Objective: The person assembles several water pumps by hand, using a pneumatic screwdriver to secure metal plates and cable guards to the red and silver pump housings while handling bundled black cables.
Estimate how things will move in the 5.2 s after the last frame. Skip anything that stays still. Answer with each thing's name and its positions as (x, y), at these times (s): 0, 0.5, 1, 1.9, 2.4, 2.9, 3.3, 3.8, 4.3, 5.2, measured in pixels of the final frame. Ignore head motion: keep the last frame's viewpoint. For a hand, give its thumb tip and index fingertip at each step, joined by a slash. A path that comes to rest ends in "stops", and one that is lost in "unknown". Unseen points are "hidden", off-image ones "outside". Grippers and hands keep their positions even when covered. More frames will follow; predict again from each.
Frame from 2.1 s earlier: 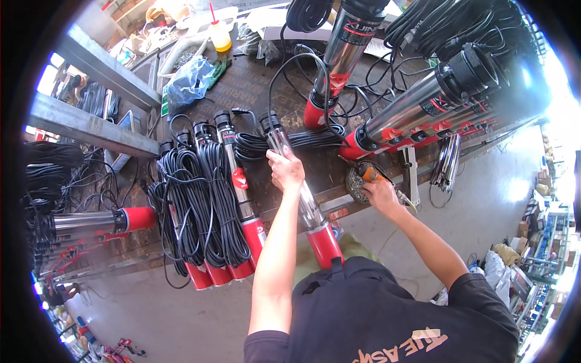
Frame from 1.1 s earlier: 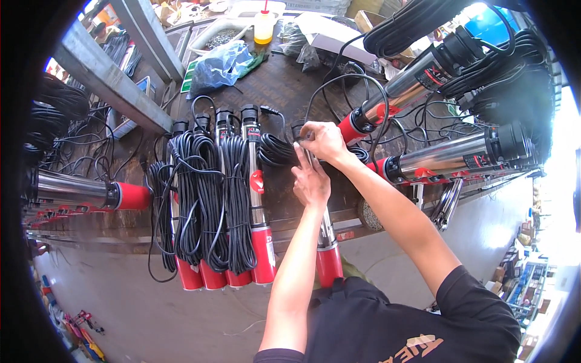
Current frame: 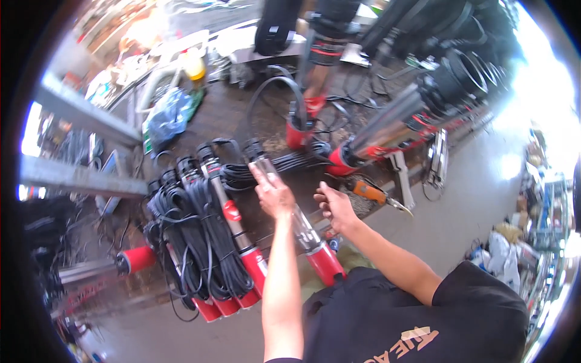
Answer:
orange pneumatic screwdriver: (368, 191) (382, 195) (421, 205) (267, 138) (269, 137) (268, 137) (269, 137) (268, 133) (269, 137) (263, 140)
left hand: (271, 174)/(249, 165) (268, 170)/(248, 163) (270, 172)/(250, 165) (278, 173)/(256, 164) (279, 173)/(256, 164) (280, 173)/(256, 163) (280, 173)/(257, 163) (277, 171)/(256, 163) (278, 172)/(256, 164) (286, 168)/(264, 157)
right hand: (323, 184)/(317, 191) (371, 184)/(359, 188) (413, 200)/(420, 162) (267, 132)/(267, 124) (268, 132)/(269, 124) (268, 130)/(268, 123) (266, 133)/(266, 126) (263, 130)/(262, 130) (262, 133)/(261, 132) (262, 134)/(257, 130)

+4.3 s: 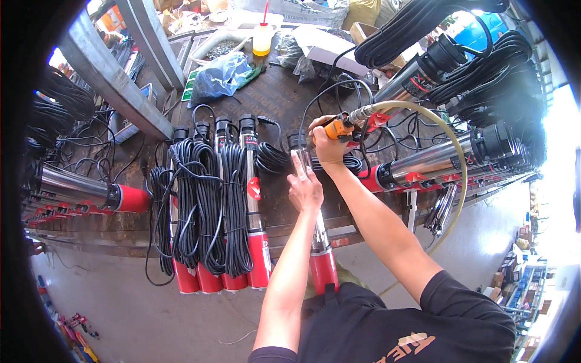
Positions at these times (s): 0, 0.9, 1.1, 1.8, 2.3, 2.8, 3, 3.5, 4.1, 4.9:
orange pneumatic screwdriver: (338, 130) (337, 129) (337, 127) (330, 125) (324, 117) (431, 271) (438, 280) (443, 274) (426, 272) (368, 250)
left hand: (308, 169)/(291, 154) (317, 168)/(302, 151) (319, 169)/(299, 153) (319, 167)/(294, 164) (320, 166)/(296, 162) (369, 218)/(371, 212) (368, 213)/(364, 214) (371, 225)/(374, 225) (349, 254)/(355, 251) (322, 231)/(327, 234)
right hand: (315, 126)/(315, 126) (315, 127)/(313, 122) (315, 126)/(313, 122) (309, 126)/(310, 123) (305, 122)/(303, 121) (417, 252)/(425, 247) (430, 263)/(435, 260) (433, 262)/(442, 258) (414, 267)/(419, 258) (350, 242)/(353, 239)

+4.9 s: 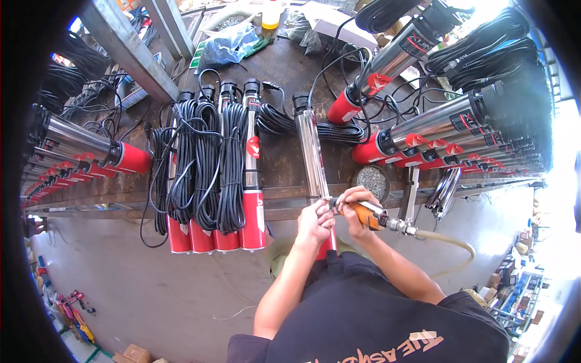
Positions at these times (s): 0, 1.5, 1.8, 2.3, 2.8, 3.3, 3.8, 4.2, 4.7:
red and silver water pump: (316, 176) (312, 179) (310, 181) (306, 179) (310, 177) (302, 177) (302, 182) (294, 179) (291, 181)
orange pneumatic screwdriver: (365, 214) (381, 207) (388, 218) (377, 223) (369, 205) (363, 197) (363, 195) (367, 187) (380, 196)
left hand: (320, 197)/(324, 200) (309, 203)/(316, 206) (311, 207)/(317, 211) (311, 197)/(316, 202) (315, 204)/(320, 204) (317, 166)/(290, 154) (313, 166)/(290, 156) (307, 162)/(282, 153) (268, 183)/(273, 188)
right hand: (347, 204)/(350, 200) (357, 196)/(362, 185) (361, 210)/(369, 199) (352, 211)/(358, 206) (346, 198)/(351, 192) (335, 190)/(340, 183) (333, 188)/(339, 182) (338, 179)/(342, 172) (381, 185)/(363, 185)

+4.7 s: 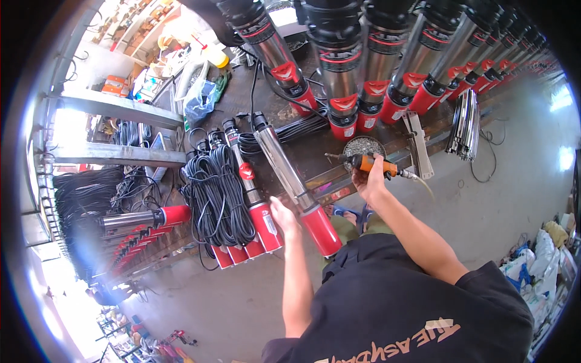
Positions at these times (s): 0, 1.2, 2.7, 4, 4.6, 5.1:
red and silver water pump: (293, 184) (274, 166) (264, 166) stops
bundled black cable: (289, 132) (270, 117) (252, 191) (251, 183) stops
red and silver water pump: (274, 56) (274, 56) (274, 56) (236, 183) (261, 237) (245, 237)
bundled black cable: (213, 18) (213, 18) (213, 18) (213, 18) outside (179, 52)
left hand: (271, 195)/(282, 196) (292, 175)/(266, 179) (227, 239)/(222, 235) (197, 202)/(182, 198) (234, 343)/(235, 328) (209, 333)/(210, 319)
right hand: (376, 152)/(358, 160) (272, 127)/(270, 119) (265, 211)/(264, 180) (230, 88)/(239, 51) outside (195, 26)/(177, 18)

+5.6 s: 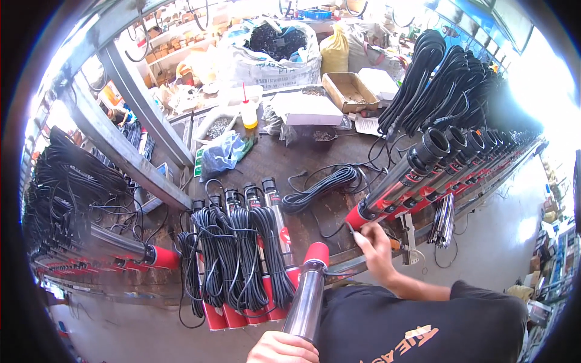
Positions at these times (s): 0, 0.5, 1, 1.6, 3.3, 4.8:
red and silver water pump: (307, 299) (303, 290) (299, 286) (292, 296) (355, 307) (337, 332)
bundled black cable: (322, 188) (322, 188) (322, 188) (329, 187) (351, 183) (351, 183)
left hand: outside outside/(326, 351) (312, 362)/(288, 347) outside/(273, 362) (436, 355)/(441, 343) (331, 266)/(334, 242)
right hand: (358, 237)/(364, 238) (310, 211)/(304, 186) (288, 146)/(291, 137) (302, 212)/(306, 210) (393, 242)/(393, 249) (345, 264)/(338, 252)

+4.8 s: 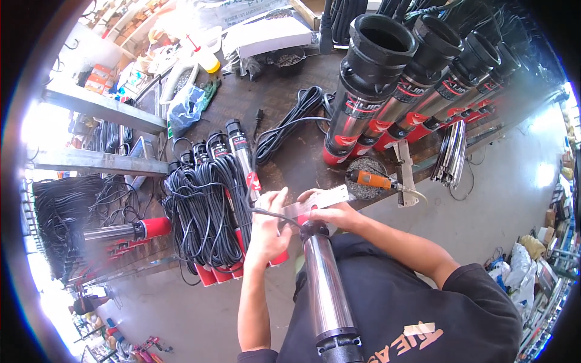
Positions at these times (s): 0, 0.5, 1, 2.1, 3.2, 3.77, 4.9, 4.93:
red and silver water pump: (324, 281) (323, 280) (323, 281) (276, 158) (288, 168) (289, 171) (301, 170) (302, 169)
thin metal plate: (316, 201) (315, 225) (311, 227) (287, 185) (301, 195) (303, 191) (308, 186) (309, 186)
left hand: (289, 222)/(289, 193) (294, 248)/(303, 230) (310, 252)/(304, 229) (270, 184)/(282, 188) (310, 200)/(287, 195) (312, 201)/(295, 191) (319, 186)/(296, 181) (319, 186)/(296, 181)
right hand: (310, 216)/(304, 201) (334, 223)/(321, 218) (343, 237)/(324, 229) (279, 194)/(288, 178) (297, 192)/(304, 176) (301, 192)/(303, 176) (366, 191)/(367, 191) (366, 191)/(367, 191)

